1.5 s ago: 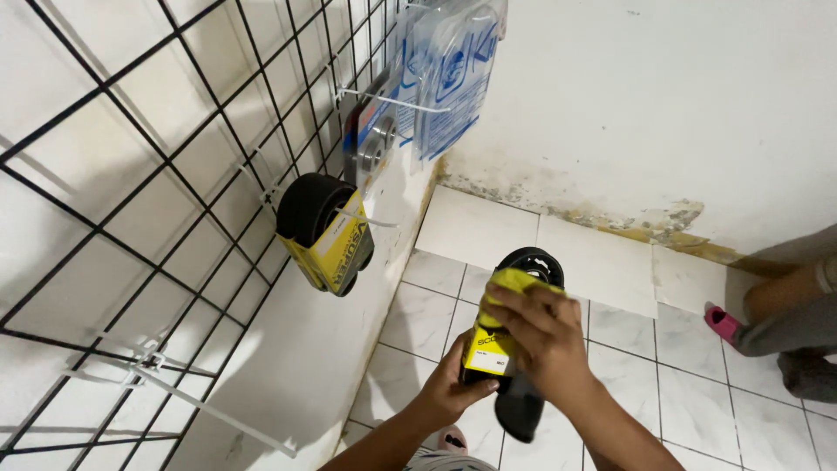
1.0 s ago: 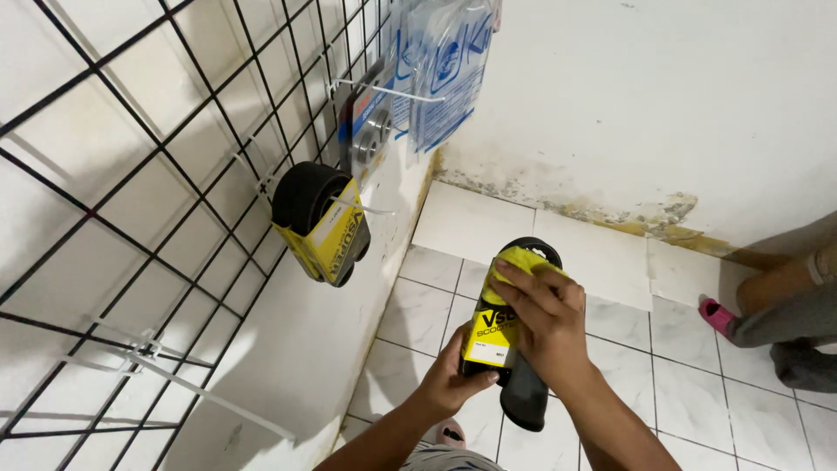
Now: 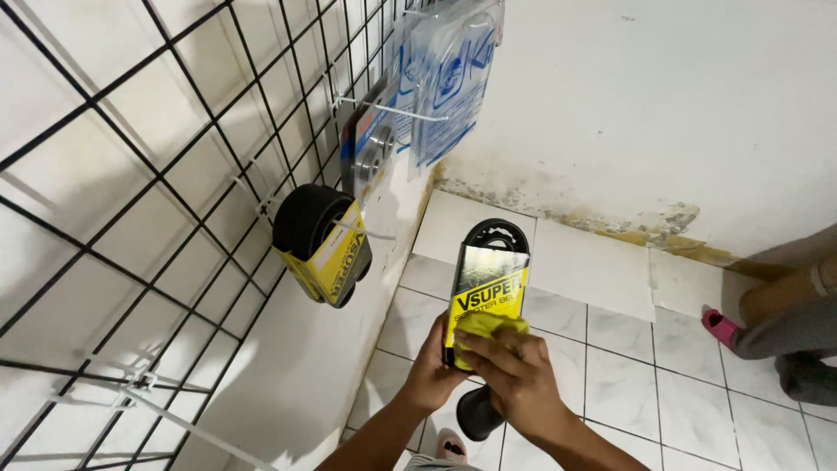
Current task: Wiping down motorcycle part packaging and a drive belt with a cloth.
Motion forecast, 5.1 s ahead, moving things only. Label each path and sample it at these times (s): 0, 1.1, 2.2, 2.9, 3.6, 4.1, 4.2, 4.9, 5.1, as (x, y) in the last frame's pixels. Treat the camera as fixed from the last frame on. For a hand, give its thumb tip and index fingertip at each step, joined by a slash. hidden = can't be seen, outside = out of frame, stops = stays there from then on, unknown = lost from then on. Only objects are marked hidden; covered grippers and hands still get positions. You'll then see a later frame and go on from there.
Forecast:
scooter belt in yellow and black sleeve: (488, 296) (494, 287) (501, 284) (485, 267) (498, 302) (476, 276) (493, 280) (509, 287) (484, 279)
yellow and dark gray cloth: (487, 351) (538, 275) (540, 285) (514, 339) (516, 312) (499, 352) (486, 360) (493, 328) (470, 344)
left hand: (478, 369)/(470, 317) (479, 353)/(479, 302) (485, 353)/(472, 277) (471, 320)/(468, 272) (492, 327)/(481, 283) (449, 295)/(488, 293) (456, 297)/(494, 294) (467, 304)/(493, 309) (444, 288)/(485, 286)
right hand: (473, 372)/(462, 349) (552, 290)/(527, 259) (540, 294)/(547, 245) (511, 355)/(511, 324) (510, 321)/(501, 289) (483, 393)/(466, 363) (490, 391)/(469, 360) (487, 322)/(477, 285) (478, 368)/(457, 330)

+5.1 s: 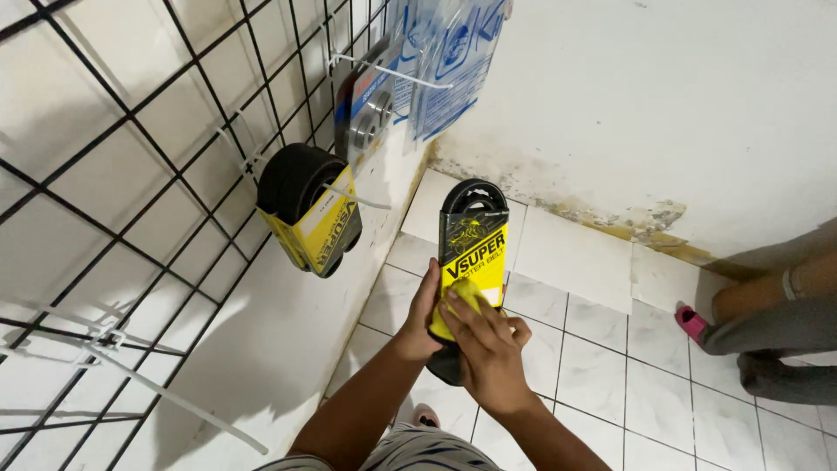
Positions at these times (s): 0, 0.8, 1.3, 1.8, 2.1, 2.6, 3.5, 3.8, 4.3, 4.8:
scooter belt in yellow and black sleeve: (473, 258) (468, 273) (485, 293) (484, 303) (469, 287) (482, 307) (475, 279) (474, 274) (470, 278) (480, 284)
yellow and dark gray cloth: (455, 321) (484, 312) (512, 298) (522, 303) (494, 318) (525, 289) (504, 319) (478, 318) (478, 318) (480, 326)
left hand: (432, 264)/(474, 265) (430, 276)/(463, 275) (446, 282)/(480, 293) (446, 297)/(482, 300) (431, 285)/(465, 285) (445, 284)/(489, 296) (434, 282)/(476, 281) (434, 281)/(477, 285) (431, 285)/(472, 289) (439, 289)/(483, 290)
right hand: (461, 344)/(443, 306) (469, 339)/(457, 316) (515, 303)/(492, 286) (522, 309)/(511, 282) (489, 328)/(483, 309) (528, 290)/(507, 272) (465, 356)/(450, 333) (464, 355)/(449, 323) (449, 350)/(436, 332) (465, 338)/(451, 326)

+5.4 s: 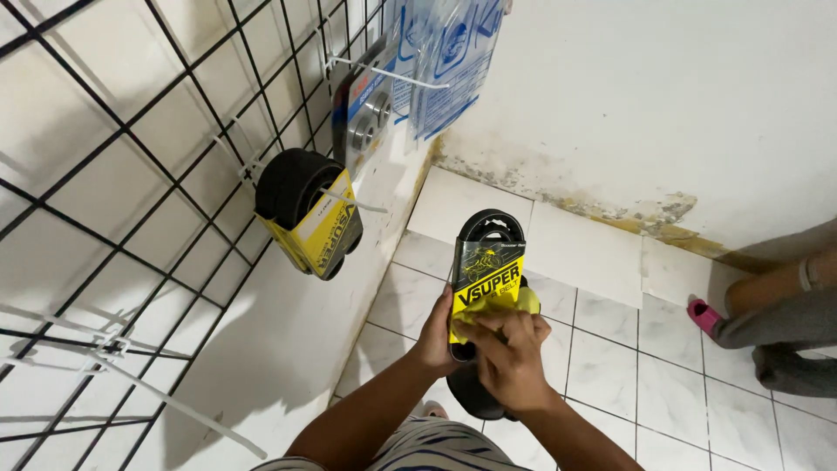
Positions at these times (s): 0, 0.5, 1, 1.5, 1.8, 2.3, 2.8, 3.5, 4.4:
scooter belt in yellow and black sleeve: (489, 283) (493, 283) (491, 290) (493, 301) (486, 293) (486, 293) (485, 290) (481, 298) (489, 288)
yellow and dark gray cloth: (494, 324) (490, 363) (485, 339) (495, 345) (480, 351) (498, 344) (511, 339) (522, 326) (501, 342)
left hand: (449, 289)/(487, 287) (453, 297)/(491, 302) (454, 308)/(486, 309) (463, 311)/(494, 303) (449, 304)/(481, 304) (447, 302)/(475, 308) (442, 296)/(475, 301) (437, 294)/(487, 298) (444, 287)/(484, 290)
right hand: (474, 338)/(457, 324) (483, 311)/(468, 305) (485, 301)/(469, 288) (497, 279)/(482, 266) (482, 305)/(468, 296) (501, 290)/(487, 280) (521, 274)/(503, 262) (531, 286)/(524, 268) (511, 314)/(502, 293)

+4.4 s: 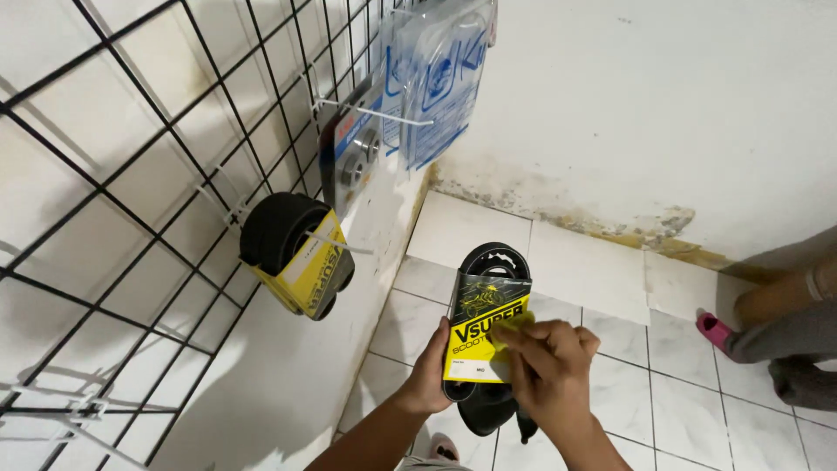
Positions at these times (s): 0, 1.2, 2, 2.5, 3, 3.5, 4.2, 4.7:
scooter belt in yellow and black sleeve: (488, 322) (486, 314) (463, 308) (482, 309) (466, 305) (489, 334) (484, 327) (468, 315)
yellow and dark gray cloth: (501, 379) (478, 395) (489, 394) (498, 388) (495, 369) (530, 343) (504, 374) (484, 380)
left hand: (443, 322)/(483, 324) (443, 320)/(480, 324) (424, 320)/(468, 305) (437, 324)/(467, 343) (454, 332)/(438, 294) (486, 360)/(461, 304) (482, 353)/(453, 300) (467, 342)/(436, 293)
right hand: (510, 350)/(499, 328) (483, 376)/(471, 360) (493, 378)/(483, 366) (509, 369)/(514, 356) (485, 392)/(489, 363) (527, 349)/(541, 302) (514, 359)/(527, 320) (492, 370)/(506, 327)

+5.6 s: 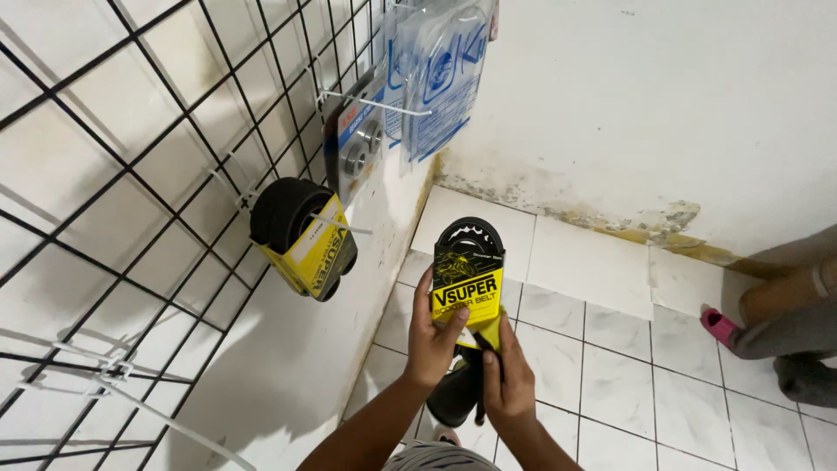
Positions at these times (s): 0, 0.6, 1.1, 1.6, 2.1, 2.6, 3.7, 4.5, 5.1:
scooter belt in yellow and black sleeve: (467, 289) (497, 327) (483, 339) (482, 335) (494, 324) (497, 339) (498, 361) (504, 367) (493, 343)
yellow and dark gray cloth: (475, 369) (533, 336) (520, 360) (521, 373) (511, 369) (532, 363) (540, 346) (534, 355) (530, 316)
left hand: (466, 312)/(435, 267) (485, 346)/(468, 297) (459, 350)/(462, 305) (458, 345)/(463, 301) (476, 342)/(467, 292) (479, 355)/(477, 303) (474, 377)/(489, 337) (486, 381)/(496, 344) (476, 361)/(468, 317)
right hand: (489, 357)/(504, 319) (541, 318)/(546, 277) (538, 350)/(549, 305) (538, 344)/(547, 297) (536, 337)/(550, 314) (560, 327)/(562, 315) (548, 347)/(537, 333) (546, 354)/(530, 336) (547, 323)/(549, 296)

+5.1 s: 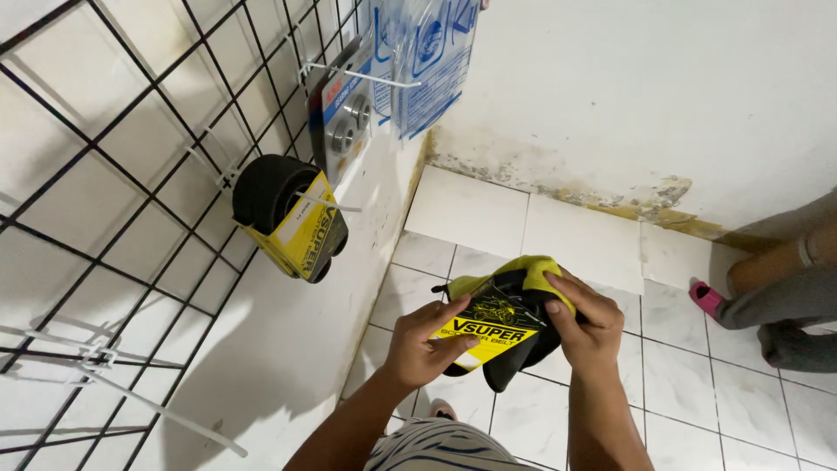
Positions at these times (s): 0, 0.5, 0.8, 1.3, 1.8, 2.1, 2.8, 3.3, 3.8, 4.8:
scooter belt in yellow and black sleeve: (493, 326) (482, 302) (498, 318) (498, 340) (494, 333) (491, 319) (483, 317) (489, 320) (491, 341) (475, 308)
yellow and dark gray cloth: (531, 298) (522, 319) (540, 306) (489, 306) (495, 298) (518, 276) (555, 341) (521, 300) (560, 307) (517, 320)
left hand: (476, 343)/(469, 299) (472, 330)/(450, 270) (481, 349)/(469, 288) (479, 360)/(487, 312) (478, 356)/(482, 308) (474, 344)/(468, 294) (462, 346)/(452, 291) (477, 350)/(463, 299) (476, 364)/(477, 315) (460, 336)/(444, 282)
right hand: (548, 305)/(550, 278) (537, 318)/(530, 287) (557, 312)/(551, 272) (530, 302)/(510, 287) (523, 300)/(509, 277) (531, 280)/(525, 256) (567, 306)/(570, 299) (526, 290)/(534, 258) (520, 312)/(500, 291) (528, 294)/(524, 271)

